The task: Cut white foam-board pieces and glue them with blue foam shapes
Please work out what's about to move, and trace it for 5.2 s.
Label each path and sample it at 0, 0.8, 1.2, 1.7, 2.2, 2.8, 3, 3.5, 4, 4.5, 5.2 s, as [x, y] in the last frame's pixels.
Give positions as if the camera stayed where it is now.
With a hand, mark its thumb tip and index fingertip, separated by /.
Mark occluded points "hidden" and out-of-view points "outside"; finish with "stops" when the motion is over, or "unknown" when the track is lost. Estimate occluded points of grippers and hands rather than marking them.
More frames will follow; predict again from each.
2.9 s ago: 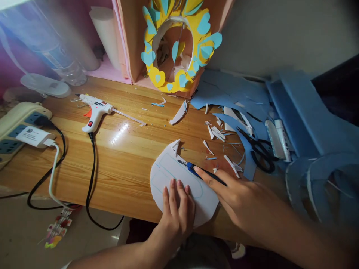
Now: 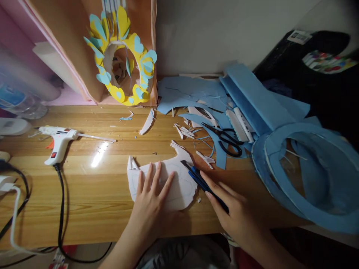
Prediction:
blue and black utility knife: [204, 185] [201, 176] [207, 185] [212, 191] [237, 179] [159, 185] [159, 184] [156, 182] [161, 181] [176, 180] [198, 176]
left hand: [177, 208]/[174, 172] [194, 202]/[179, 170] [193, 198]/[178, 169] [193, 200]/[179, 169] [171, 218]/[175, 200] [163, 224]/[168, 200] [162, 223]/[168, 201] [164, 220]/[169, 200] [171, 219]/[169, 199] stops
right hand: [211, 192]/[200, 172] [210, 189]/[195, 169] [225, 205]/[201, 178] [238, 216]/[207, 184] [244, 187]/[230, 164] [181, 186]/[148, 186] [180, 188]/[149, 187] [168, 187]/[147, 185] [174, 183]/[152, 184] [193, 179]/[167, 182] [219, 172]/[188, 180]

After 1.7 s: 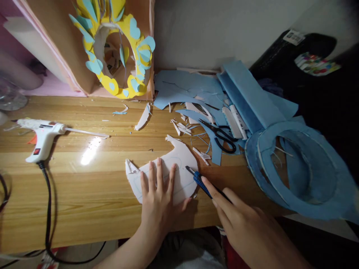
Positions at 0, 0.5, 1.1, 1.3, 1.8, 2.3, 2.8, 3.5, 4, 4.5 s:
blue and black utility knife: [208, 187] [233, 175] [156, 182] [155, 181] [152, 179] [158, 178] [173, 176] [194, 172] [208, 171] [192, 176]
crescent-shaped white foam board: [164, 176] [159, 179] stops
left hand: [189, 195]/[175, 166] [167, 215]/[171, 196] [159, 220]/[164, 197] [158, 220]/[164, 197] [160, 217]/[165, 196] [167, 215]/[165, 195] [165, 217]/[165, 195] [164, 216]/[165, 194] [165, 213]/[165, 193] [165, 212]/[165, 193]
right hand: [232, 209]/[203, 180] [239, 183]/[227, 161] [178, 183]/[144, 183] [177, 184]/[145, 185] [164, 184]/[143, 182] [171, 180]/[148, 181] [190, 175]/[164, 179] [215, 168]/[185, 176] [226, 171]/[197, 173] [211, 176]/[183, 176]

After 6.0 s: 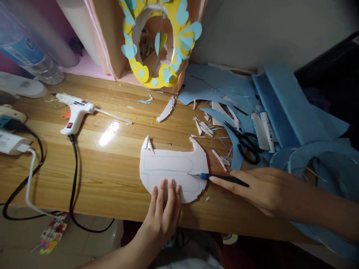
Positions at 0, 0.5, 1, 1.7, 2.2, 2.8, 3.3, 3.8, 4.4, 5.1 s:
blue and black utility knife: hidden [229, 179] [211, 190] [190, 203] [187, 206] [186, 207] [190, 212] [203, 213] [248, 157] [255, 167]
crescent-shaped white foam board: [174, 173] [177, 173] [180, 173] [179, 165] [180, 165] [180, 164] [181, 163] [181, 162] [182, 164] [185, 171]
left hand: [178, 205]/[179, 188] [189, 233]/[182, 189] [184, 195]/[173, 161] [145, 187]/[154, 177] [145, 187]/[156, 178] [148, 185]/[155, 179] [150, 181]/[155, 177] [150, 182]/[155, 179] [171, 174]/[161, 158] [187, 177]/[184, 171]

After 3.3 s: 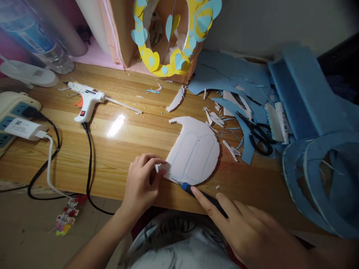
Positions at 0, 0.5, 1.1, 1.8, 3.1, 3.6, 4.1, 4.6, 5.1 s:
blue and black utility knife: [203, 197] [216, 198] [261, 146] [270, 155] stops
crescent-shaped white foam board: [192, 152] [192, 150] [192, 154] [199, 158] [199, 176] [199, 145] [194, 133] [201, 141] [205, 153]
left hand: [161, 169]/[166, 164] [161, 169]/[166, 166] [181, 162]/[171, 147] [201, 162]/[196, 158] [186, 186]/[176, 179] [169, 148]/[158, 125] [174, 147]/[173, 143] [179, 150]/[182, 155] [168, 153]/[175, 152]
right hand: [232, 216]/[196, 188] [251, 221]/[209, 193] [261, 150]/[262, 140] [232, 163]/[215, 160] [229, 155]/[223, 160] [246, 142]/[231, 142] [261, 148]/[224, 138] [228, 152]/[218, 146] [235, 153]/[224, 145]

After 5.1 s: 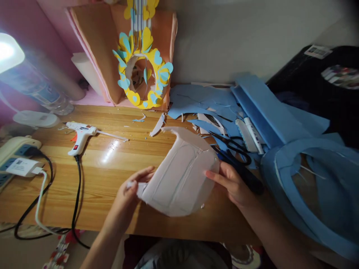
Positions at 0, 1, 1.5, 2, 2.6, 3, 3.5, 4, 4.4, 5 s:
blue and black utility knife: [240, 170] [240, 170] [240, 170] [230, 161] [234, 161] [174, 168] [161, 170] [160, 171] [161, 170] [174, 173]
crescent-shaped white foam board: [179, 173] [177, 196] [178, 199] [165, 178] [162, 181] [161, 181] [159, 181] stops
left hand: [143, 178]/[155, 175] [176, 190]/[177, 189] [173, 187]/[175, 188] [157, 190]/[164, 180] [156, 202]/[164, 188] [154, 201]/[164, 187] [155, 200]/[164, 187] stops
right hand: [204, 171]/[199, 164] [198, 177]/[189, 172] [200, 175]/[191, 173] [229, 166]/[233, 157] [231, 165]/[237, 159] [182, 174]/[177, 166] [170, 174]/[163, 169] [171, 169]/[164, 172] [170, 169]/[166, 172] [183, 172]/[178, 174]

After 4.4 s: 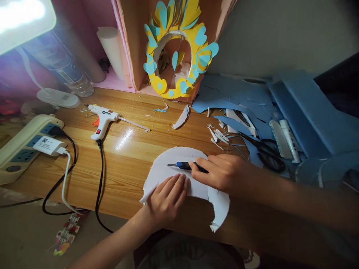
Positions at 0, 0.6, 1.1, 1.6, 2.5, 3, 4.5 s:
blue and black utility knife: [192, 166] [206, 171] [220, 174] [241, 172] [183, 167] [200, 172] [272, 168]
crescent-shaped white foam board: [186, 174] [186, 175] [185, 174] [186, 173] [182, 174] [183, 173] [205, 194]
left hand: [183, 195]/[188, 183] [183, 194]/[189, 182] [183, 193]/[188, 182] [182, 195]/[188, 183] [183, 194]/[187, 188] [184, 193]/[188, 182] [205, 187]/[206, 187]
right hand: [202, 166]/[194, 169] [216, 171]/[208, 173] [232, 175]/[223, 176] [261, 174]/[237, 174] [193, 171]/[177, 165] [213, 173]/[194, 171] [241, 184]/[227, 181]

